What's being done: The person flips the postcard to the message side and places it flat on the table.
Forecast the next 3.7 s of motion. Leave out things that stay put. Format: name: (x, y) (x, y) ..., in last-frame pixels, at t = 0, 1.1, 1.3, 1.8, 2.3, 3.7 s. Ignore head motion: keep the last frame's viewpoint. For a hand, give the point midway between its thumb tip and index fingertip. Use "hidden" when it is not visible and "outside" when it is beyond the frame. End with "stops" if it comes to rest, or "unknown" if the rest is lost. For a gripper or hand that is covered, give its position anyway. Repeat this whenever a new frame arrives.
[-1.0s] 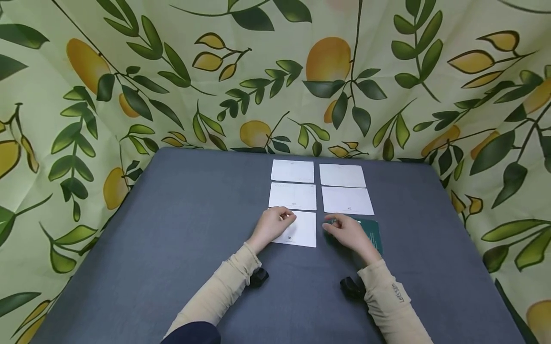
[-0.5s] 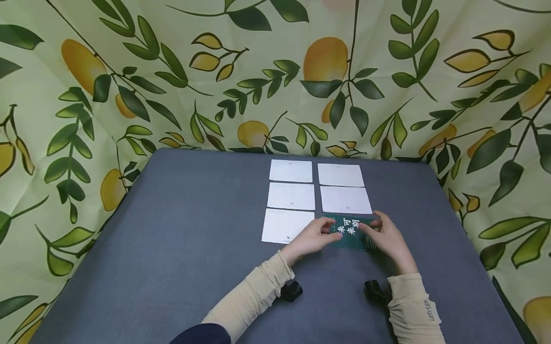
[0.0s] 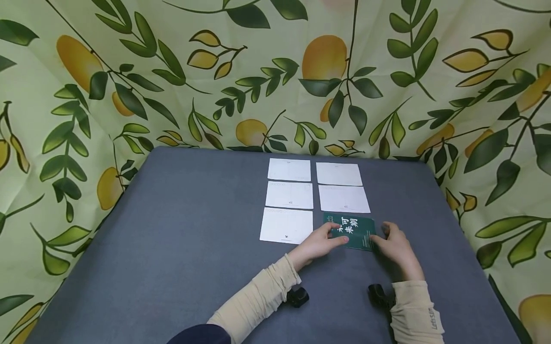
green postcard with white back: (350, 231) (354, 222) (353, 219) (357, 215) (357, 217) (350, 234)
left hand: (348, 234) (338, 221) (333, 217) (331, 216) (329, 213) (334, 235)
right hand: (385, 231) (387, 225) (386, 220) (389, 216) (394, 217) (378, 237)

